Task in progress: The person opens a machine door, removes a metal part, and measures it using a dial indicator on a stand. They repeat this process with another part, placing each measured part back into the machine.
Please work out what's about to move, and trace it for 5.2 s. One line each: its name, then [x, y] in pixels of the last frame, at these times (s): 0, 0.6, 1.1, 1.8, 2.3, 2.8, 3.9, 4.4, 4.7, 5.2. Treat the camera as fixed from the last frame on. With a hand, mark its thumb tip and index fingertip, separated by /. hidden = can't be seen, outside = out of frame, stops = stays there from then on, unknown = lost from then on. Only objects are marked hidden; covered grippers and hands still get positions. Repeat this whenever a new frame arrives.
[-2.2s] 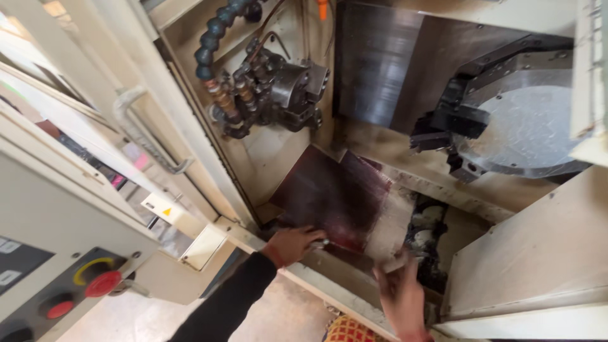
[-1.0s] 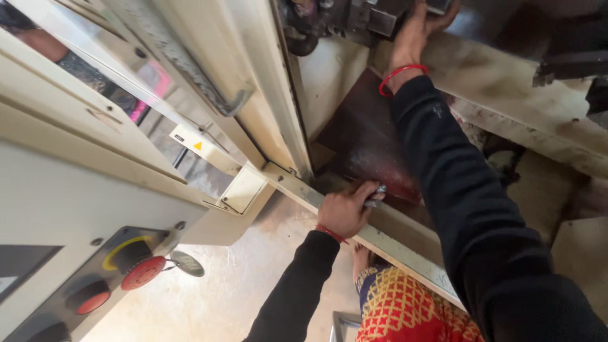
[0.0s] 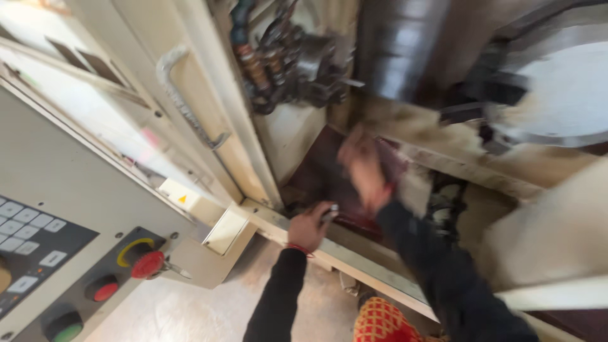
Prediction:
short steel rod: [328, 216] outside outside outside outside outside outside outside outside outside
short steel rod: [331, 209] outside outside outside hidden hidden hidden hidden hidden outside
left hand: [329, 219]/[330, 204] outside outside outside outside outside outside outside outside outside
right hand: [351, 145]/[353, 134] outside outside outside outside outside outside outside outside outside

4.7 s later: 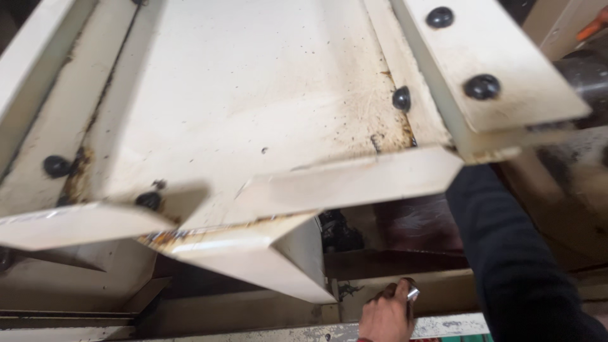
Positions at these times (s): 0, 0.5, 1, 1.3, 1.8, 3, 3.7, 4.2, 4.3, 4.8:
cream sliding door with windows and worn handle: hidden [34, 319] [34, 319] [34, 319] [34, 319] outside [90, 250] [174, 223] [195, 217] [195, 217]
cream sliding door with windows and chrome handle: outside outside [571, 275] [464, 274] [334, 270] [365, 205] [425, 182] [497, 218] [443, 175] [443, 175]
pink cloth: outside outside outside outside outside [360, 318] [386, 325] [407, 340] outside [372, 322]
short steel rod: [410, 301] [406, 297] [405, 292] [356, 337] outside outside outside [273, 336] [271, 333] outside
short steel rod: [414, 295] [409, 294] [405, 295] outside hidden outside outside outside outside outside
left hand: [410, 299]/[402, 281] [405, 297]/[402, 282] [407, 296]/[407, 280] [362, 332]/[363, 322] outside outside outside/[163, 341] [297, 340]/[305, 341] [293, 334]/[299, 323] outside
right hand: [442, 124]/[455, 112] [560, 241]/[599, 235] [560, 279]/outside [439, 282]/[501, 296] [351, 286]/[359, 286] [355, 259]/[367, 255] [351, 267]/[364, 267] [347, 287]/[360, 267] [351, 304]/[362, 276] outside

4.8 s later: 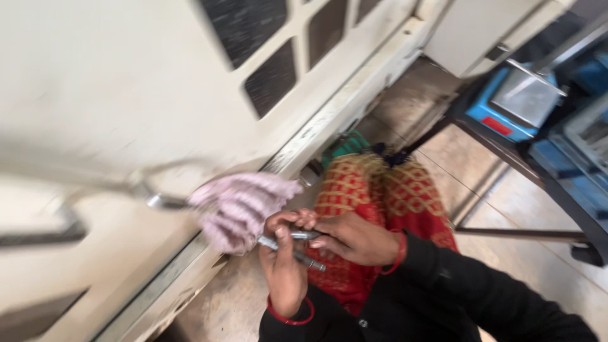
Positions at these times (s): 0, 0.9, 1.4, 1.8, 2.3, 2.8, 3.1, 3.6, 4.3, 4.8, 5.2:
short steel rod: [293, 255] [304, 255] [317, 251] [312, 249] [312, 252] [312, 252] [314, 249] [314, 250] [313, 251] [314, 252] [319, 250]
short steel rod: [304, 235] [535, 96] [531, 102] [535, 95] [539, 86] [541, 85] [533, 104] [536, 99] [540, 88] [539, 86] [544, 82]
left hand: [277, 227]/[289, 219] [290, 225]/[302, 226] [307, 218]/[318, 221] [301, 217]/[313, 218] [301, 220]/[312, 221] stops
right hand: [320, 246]/[318, 237] [519, 105]/[524, 102] [506, 114]/[516, 110] [508, 109]/[518, 107] [510, 101]/[521, 99] [510, 101]/[521, 100] [504, 117]/[514, 116] [502, 113]/[518, 118] [507, 101]/[523, 105] [506, 100]/[522, 102] [510, 95]/[529, 93]

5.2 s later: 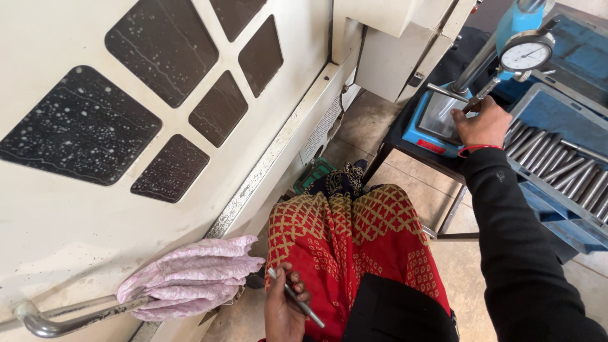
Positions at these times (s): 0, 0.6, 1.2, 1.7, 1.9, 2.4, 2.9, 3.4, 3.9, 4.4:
short steel rod: [296, 297] [306, 288] [334, 273] [482, 126] [473, 116] [468, 115] [470, 107] [478, 100] [480, 97] [480, 96]
short steel rod: [482, 94] [431, 149] [333, 257] [294, 281] [293, 280] [303, 277] stops
left hand: [277, 271]/[288, 266] [285, 266]/[296, 256] [324, 244]/[333, 226] [278, 254]/[288, 241] [276, 255]/[286, 243] [289, 254]/[297, 245] stops
right hand: [454, 111]/[472, 106] [427, 141]/[425, 142] [349, 274]/[345, 273] [456, 131]/[458, 126] [457, 126]/[458, 122] [447, 130]/[455, 126] [448, 123]/[458, 121] [455, 118]/[464, 116] [457, 115]/[465, 112] [453, 112]/[468, 107]

